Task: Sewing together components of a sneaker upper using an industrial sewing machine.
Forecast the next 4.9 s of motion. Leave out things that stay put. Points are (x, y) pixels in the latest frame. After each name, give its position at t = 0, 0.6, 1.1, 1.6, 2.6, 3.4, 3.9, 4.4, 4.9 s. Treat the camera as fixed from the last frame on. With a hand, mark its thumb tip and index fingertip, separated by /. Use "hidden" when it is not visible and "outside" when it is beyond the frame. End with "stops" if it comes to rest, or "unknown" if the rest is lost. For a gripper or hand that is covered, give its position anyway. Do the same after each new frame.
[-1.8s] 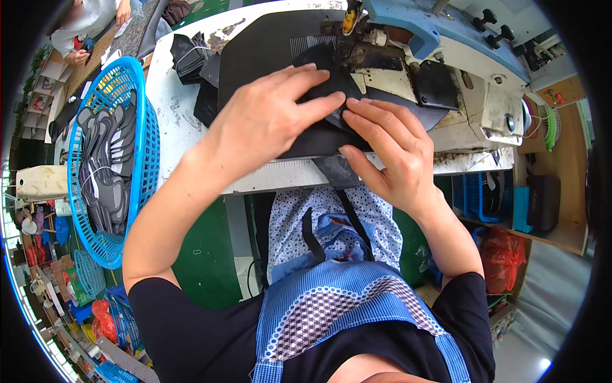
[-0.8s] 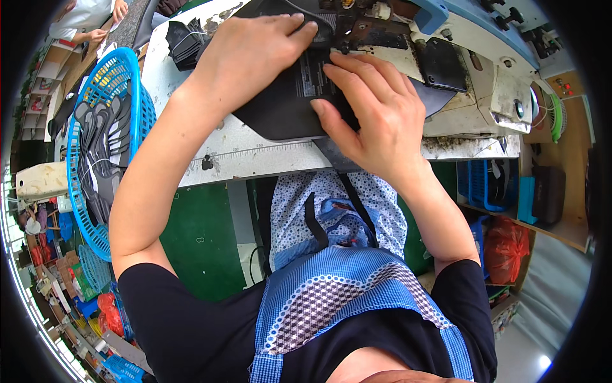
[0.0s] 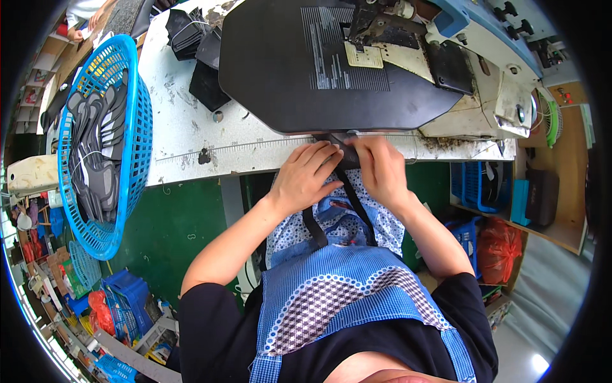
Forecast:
black leather shoe panel: (344, 149) (358, 86) (363, 81) (355, 62) (317, 9) (208, 51) stops
black leather shoe panel: hidden (352, 149) (352, 149) (352, 149) (352, 149) (331, 143) (335, 131) (349, 98) (369, 80)
left hand: (336, 182)/(341, 155) (320, 114)/(348, 78) (315, 92)/(347, 65) (309, 90)/(348, 63) (287, 50)/(320, 25) (289, 143)/(293, 126) (346, 168)/(344, 152) (375, 190)/(386, 172) (308, 110)/(346, 74)
right hand: (359, 152)/(359, 147) (387, 119)/(374, 99) (380, 121)/(372, 93) (360, 127)/(367, 90) (323, 107)/(340, 66) (340, 157)/(347, 147) (357, 136)/(360, 136) (390, 118)/(385, 94) (381, 121)/(373, 94)

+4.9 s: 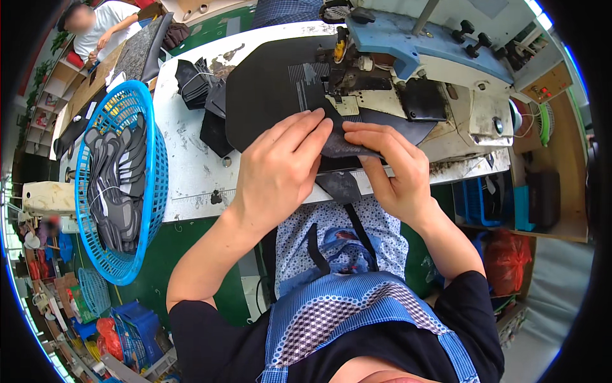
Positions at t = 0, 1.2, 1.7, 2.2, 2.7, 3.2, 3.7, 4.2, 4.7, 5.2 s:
black leather shoe panel: (337, 132) (320, 104) (316, 85) (298, 70) (218, 98) (218, 100) (218, 100) (218, 100) (218, 100) hidden
black leather shoe panel: (339, 186) (339, 186) (339, 186) (339, 186) (333, 182) (336, 216) (337, 138) (342, 127) (332, 113) (322, 90)
left hand: (302, 154)/(329, 122) (299, 132)/(328, 111) (281, 105)/(316, 89) (284, 97)/(313, 75) (238, 128)/(239, 109) (332, 211)/(336, 190) (308, 147)/(329, 119) (305, 127)/(329, 105) (299, 130)/(333, 110) (280, 98)/(314, 85)
right hand: (362, 158)/(352, 137) (342, 159)/(341, 130) (319, 156)/(324, 119) (322, 150)/(325, 118) (342, 199)/(343, 188) (379, 195)/(367, 190) (369, 154)/(360, 141) (359, 168)/(353, 139) (342, 170)/(343, 134) (315, 173)/(323, 124)

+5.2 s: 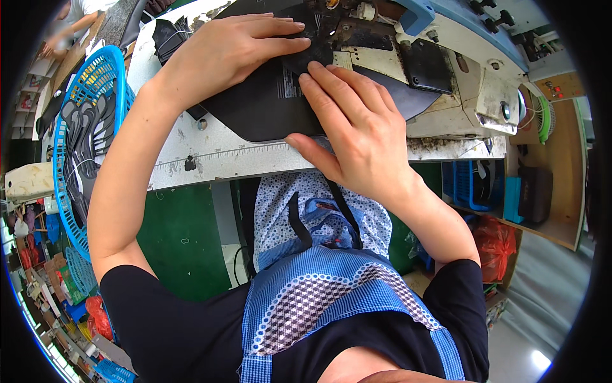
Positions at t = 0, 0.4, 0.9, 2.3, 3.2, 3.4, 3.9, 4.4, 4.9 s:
black leather shoe panel: (312, 46) (288, 21) (182, 56) (189, 55) (189, 55) (189, 55) hidden hidden hidden
black leather shoe panel: (324, 146) (324, 146) (324, 146) (339, 83) (323, 65) (315, 55) (307, 38) (293, 23) (194, 61)
left hand: (262, 54)/(304, 41) (267, 55)/(305, 37) (192, 27)/(205, 11) (300, 96)/(325, 69) (283, 89)/(322, 67) (269, 75)/(310, 58) (258, 49)/(301, 37) (259, 44)/(296, 28) (194, 87)/(202, 67)
right hand: (298, 139)/(310, 83) (288, 129)/(307, 69) (339, 166)/(340, 155) (365, 107)/(357, 89) (328, 132)/(333, 93) (317, 129)/(322, 89) (291, 123)/(306, 78) (296, 116)/(310, 76) (337, 167)/(333, 151)

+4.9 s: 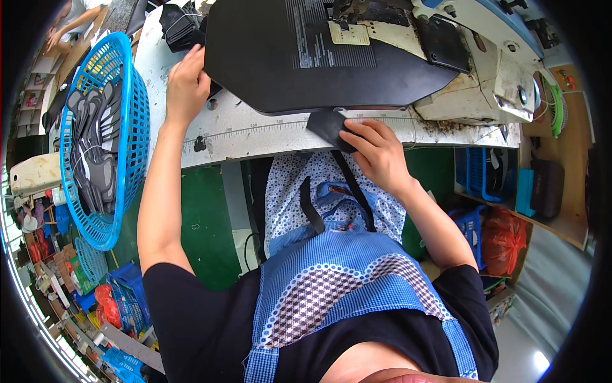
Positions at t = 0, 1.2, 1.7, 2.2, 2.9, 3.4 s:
black leather shoe panel: (332, 128) (346, 66) (330, 35) (306, 5) (215, 9) (240, 41)
left hand: (203, 69)/(211, 49) (301, 68)/(335, 42) (282, 45)/(322, 31) (268, 24)/(312, 9) (194, 23)/(204, 4) (195, 94)/(190, 90)
right hand: (352, 148)/(347, 132) (355, 113)/(357, 75) (335, 105)/(342, 64) (307, 95)/(324, 48) (315, 179)/(303, 167) (264, 43)/(277, 30)

